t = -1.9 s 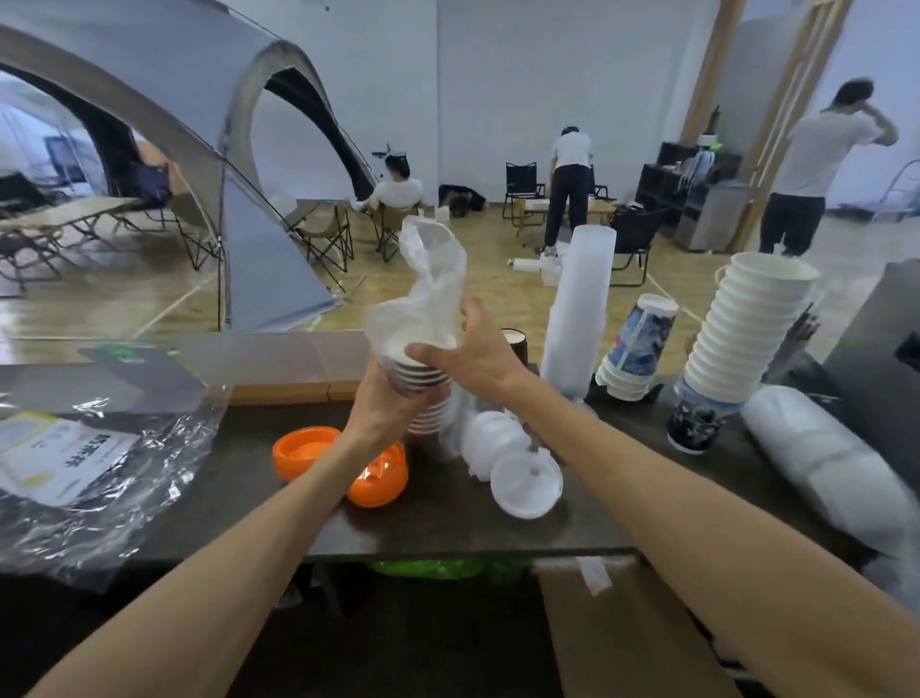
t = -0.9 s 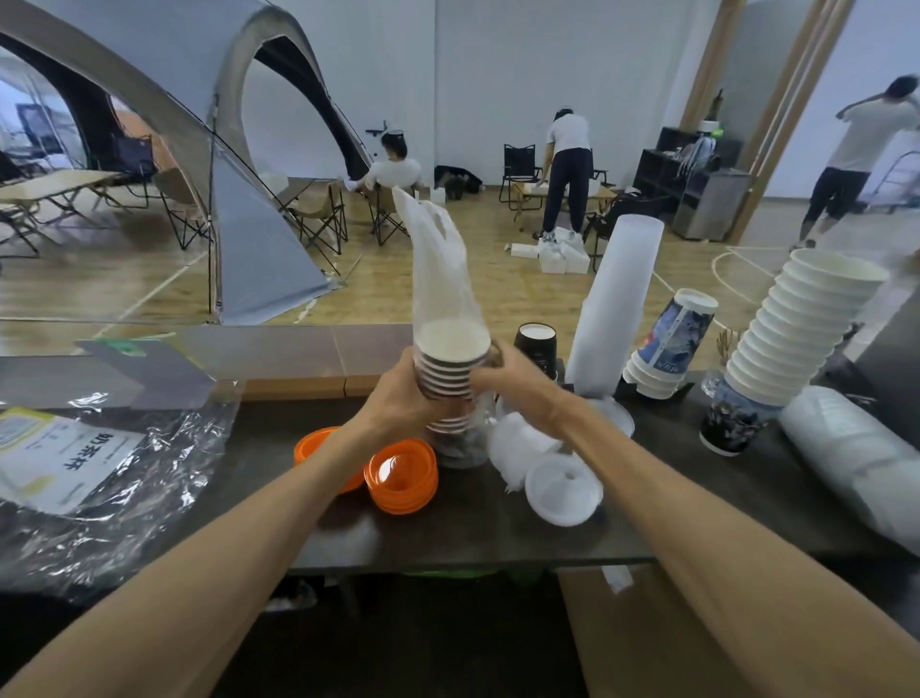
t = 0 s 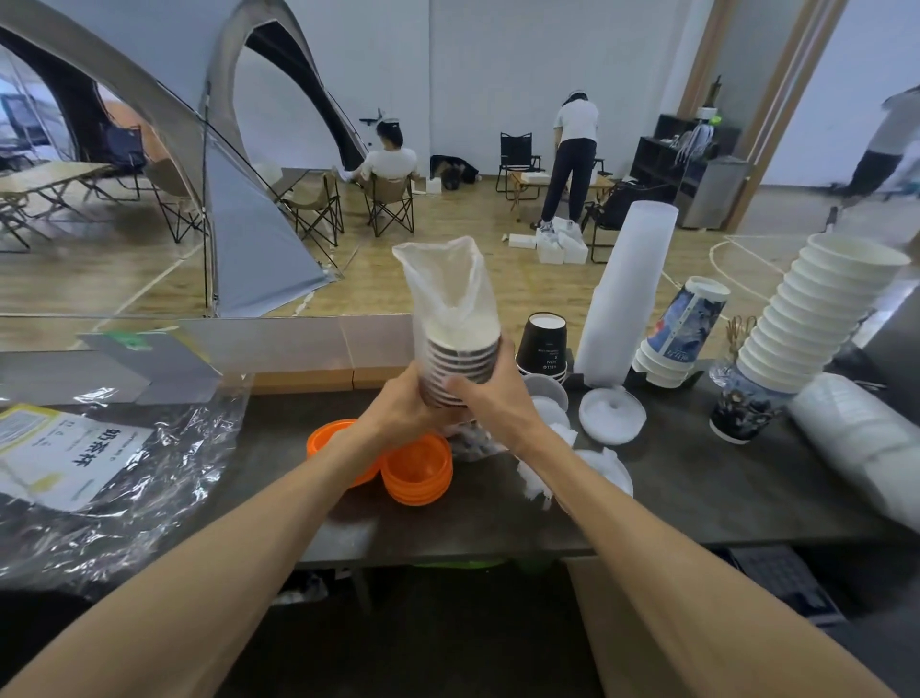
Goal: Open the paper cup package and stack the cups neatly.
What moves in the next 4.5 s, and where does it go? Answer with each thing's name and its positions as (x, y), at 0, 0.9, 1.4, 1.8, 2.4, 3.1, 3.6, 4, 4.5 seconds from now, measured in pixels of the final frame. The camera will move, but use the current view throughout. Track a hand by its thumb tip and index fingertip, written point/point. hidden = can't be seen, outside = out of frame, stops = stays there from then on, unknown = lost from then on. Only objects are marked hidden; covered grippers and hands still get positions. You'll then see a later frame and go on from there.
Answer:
stack of black paper cups: (460, 368) (454, 361) (452, 361) (452, 364) (468, 357) (563, 345) (563, 364) (578, 365) (537, 317)
clear plastic cup sleeve: (451, 307) (453, 329) (468, 369) (431, 387) (449, 379) (489, 357) (446, 359) (420, 408) (397, 387)
left hand: (477, 415)/(457, 367) (479, 395)/(452, 338) (460, 389)/(437, 324) (452, 430)/(446, 391) (459, 415)/(455, 383) (497, 298)/(513, 278) (414, 309)/(437, 312) (414, 381)/(395, 358) (559, 344)/(523, 307)
right hand: (433, 384)/(478, 328) (456, 377)/(496, 338) (422, 418)/(446, 376) (463, 372)/(509, 326) (449, 333)/(496, 297) (623, 338)/(584, 348) (628, 356)/(595, 370) (637, 363)/(604, 372) (592, 336)/(551, 348)

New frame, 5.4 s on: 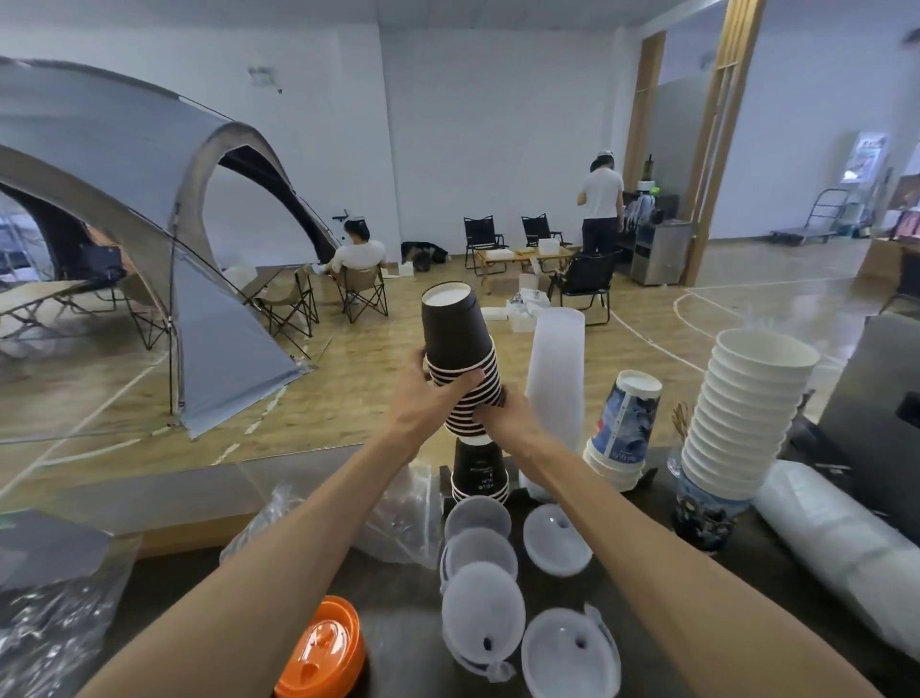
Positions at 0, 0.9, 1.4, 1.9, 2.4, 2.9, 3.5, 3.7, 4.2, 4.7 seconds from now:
stack of black paper cups: (461, 358) (478, 414) stops
tall stack of blue printed paper cups: (737, 436) (737, 436) (737, 436) (737, 436) (732, 438) (772, 401) (809, 355) (834, 321) (757, 242) (668, 321)
left hand: (481, 376)/(441, 347) (493, 442)/(454, 415) (560, 509)/(546, 492) (745, 490)/(685, 440) (761, 477)/(711, 428) (712, 400)/(815, 357) (694, 380)/(737, 299) (751, 382)/(731, 298) (773, 330)/(686, 296) (686, 384)/(644, 363)
right hand: (467, 407)/(465, 397) (483, 474)/(489, 460) (573, 521)/(579, 498) (717, 523)/(764, 512) (687, 526)/(716, 487) (780, 507)/(788, 456) outside outside (793, 134)/(848, 109) (672, 244)/(701, 228)

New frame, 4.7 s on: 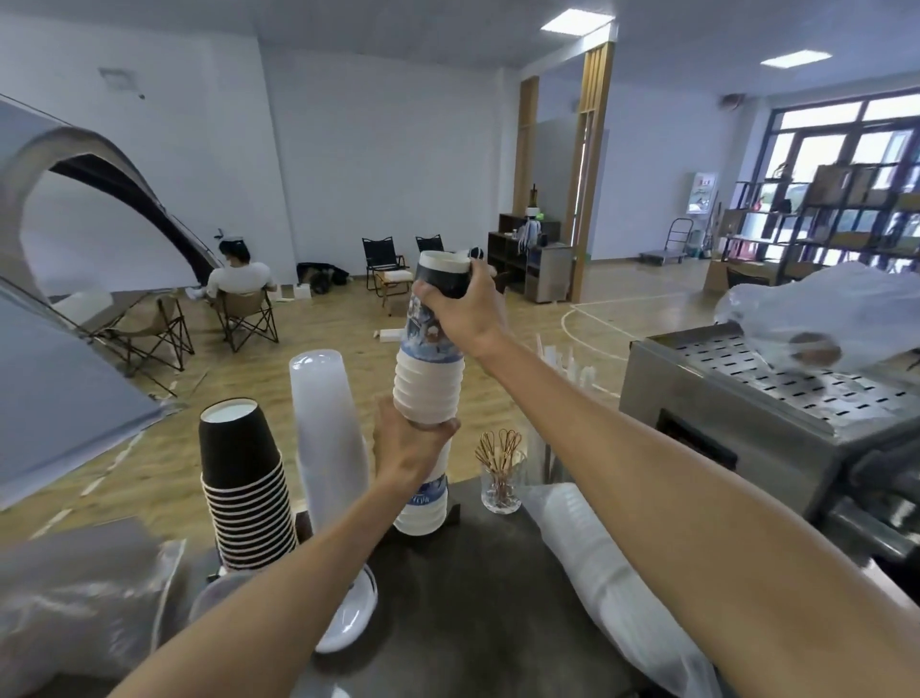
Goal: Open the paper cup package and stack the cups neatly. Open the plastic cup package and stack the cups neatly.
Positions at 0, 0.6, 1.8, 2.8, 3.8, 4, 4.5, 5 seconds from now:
tall stack of blue printed paper cups: (430, 360) (420, 394) stops
translucent plastic lid sleeve: (618, 587) (618, 587) (600, 583) (520, 581) (507, 573) (499, 561) (491, 568) (482, 571)
long stack of white lids: (586, 544) (586, 544) (579, 556) (489, 573) (473, 567) (464, 546) (447, 556) (434, 557)
short stack of white lids: hidden hidden hidden (580, 581) (572, 584) (557, 584) (554, 583) (531, 585)
left hand: (460, 422)/(420, 402) (454, 462)/(397, 441) (543, 549)/(550, 483) (408, 561)/(420, 547) (395, 552)/(405, 555) (425, 541)/(433, 532) (378, 515)/(394, 502) (350, 529)/(354, 505)
right hand: (416, 283)/(455, 266) (406, 340)/(443, 320) (601, 621)/(609, 538) (551, 586)/(593, 527) (567, 621)/(603, 538) (561, 615)/(596, 537) (563, 606)/(565, 559) (576, 609)/(559, 594)

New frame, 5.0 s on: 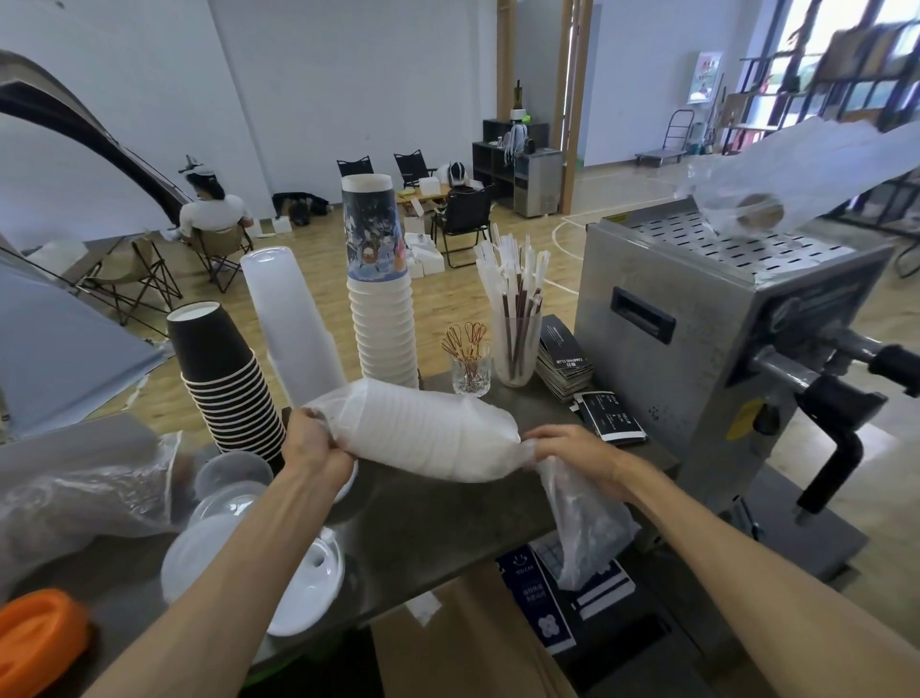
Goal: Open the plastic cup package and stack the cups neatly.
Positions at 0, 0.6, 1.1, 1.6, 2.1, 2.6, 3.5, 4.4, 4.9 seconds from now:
translucent plastic lid sleeve: (446, 436) (444, 418) (442, 432) (442, 434) (448, 415) (454, 414) (440, 445) (462, 436) (450, 449)
long stack of white lids: (402, 427) (393, 414) (395, 419) (391, 417) (399, 413) (432, 415) (430, 451) (450, 434) (452, 452)
short stack of white lids: (487, 442) (486, 410) (486, 428) (484, 424) (493, 403) (526, 412) (520, 433) (541, 431) (538, 427)
left hand: (323, 408)/(328, 392) (322, 402)/(330, 387) (316, 405)/(327, 387) (318, 405)/(318, 389) (325, 410)/(324, 398) (309, 426)/(314, 418) (385, 394)/(397, 413) (382, 420)/(395, 426) (394, 418)/(400, 423)
right hand: (524, 455)/(513, 448) (530, 435)/(522, 429) (519, 416)/(509, 432) (515, 448)/(512, 449) (542, 373)/(536, 396) (553, 370)/(545, 377) (500, 459)/(529, 400) (526, 475)/(571, 405) (526, 471)/(562, 404)

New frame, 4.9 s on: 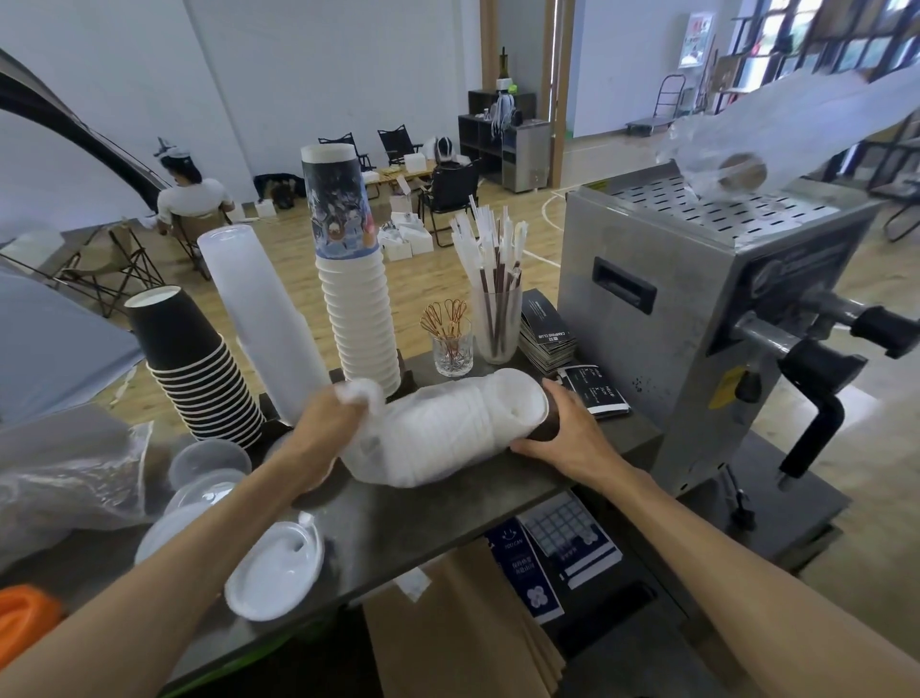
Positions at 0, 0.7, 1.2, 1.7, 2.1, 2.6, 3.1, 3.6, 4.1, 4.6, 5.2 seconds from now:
clear plastic cup sleeve: (69, 486) (69, 486) (69, 486) (69, 486) (69, 486) (69, 486) (69, 486) (69, 486) (69, 486) outside outside
translucent plastic lid sleeve: (428, 429) (380, 431) (386, 390) (288, 402) (389, 464) (437, 458) (419, 476) (183, 633) outside outside outside
long stack of white lids: (431, 432) (397, 431) (413, 411) (441, 399) stops
short stack of white lids: (517, 403) (505, 392) (507, 383) stops
left hand: (369, 399)/(375, 404) (326, 426)/(325, 438) (347, 365)/(370, 358) (248, 392)/(246, 375) (353, 473)/(366, 448) (397, 475)/(406, 461) (385, 514)/(366, 468) outside outside outside outside
right hand: (506, 448)/(543, 379) (496, 421)/(515, 397) (419, 468)/(442, 384) (438, 452)/(479, 396) (431, 425)/(470, 389) (428, 456)/(426, 450) (363, 495)/(346, 494) outside outside outside outside

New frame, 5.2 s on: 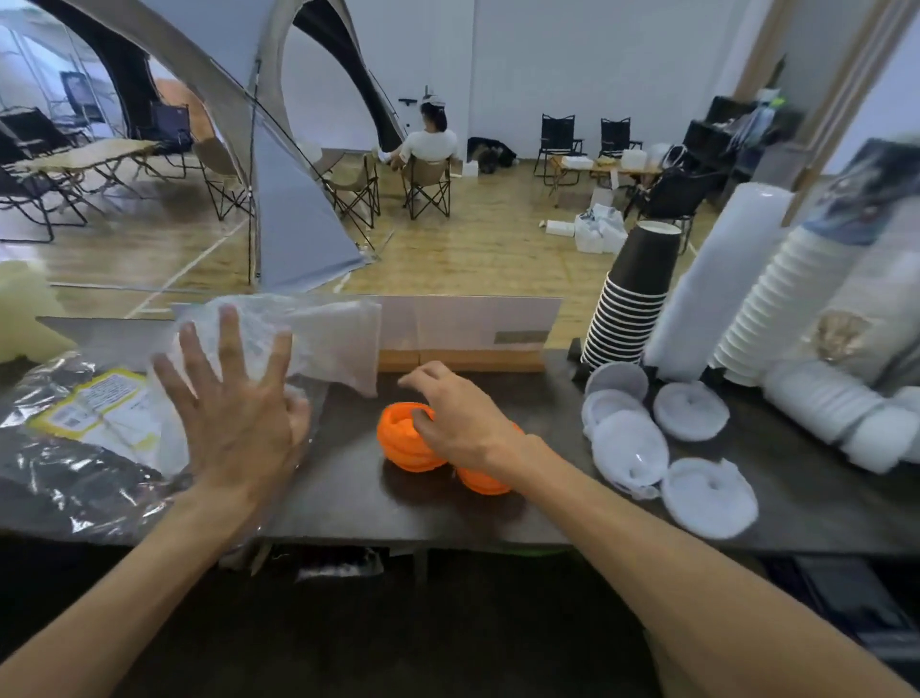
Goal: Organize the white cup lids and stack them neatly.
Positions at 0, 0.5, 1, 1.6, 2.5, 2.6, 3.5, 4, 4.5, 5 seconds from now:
small stack of translucent lids: (709, 496) (704, 495) (711, 474) (687, 409) (699, 438) (705, 448) (752, 450) (753, 440) (757, 450) (737, 451)
small stack of translucent lids: (690, 410) (690, 410) (690, 410) (690, 416) (709, 445) (715, 455) (774, 455) (782, 445) (784, 453) (766, 453)
loose pile of translucent lids: (630, 449) (635, 449) (612, 424) (626, 450) (620, 436) (644, 427) (700, 439) (697, 432) (703, 446) (682, 453)
left hand: (288, 399)/(274, 340) (657, 465)/(672, 409) (704, 439)/(705, 393) (684, 441)/(663, 383) (692, 470)/(648, 386) (735, 459)/(659, 381) (788, 408)/(701, 394) (807, 450)/(725, 388) (791, 479)/(745, 406) (696, 398)/(665, 374)
right hand: (420, 414)/(405, 386) (701, 516)/(711, 445) (724, 514)/(713, 439) (695, 436)/(688, 378) (712, 476)/(721, 392) (714, 487)/(729, 392) (736, 480)/(764, 405) (752, 479)/(768, 393) (764, 488)/(764, 406) (737, 488)/(748, 414)

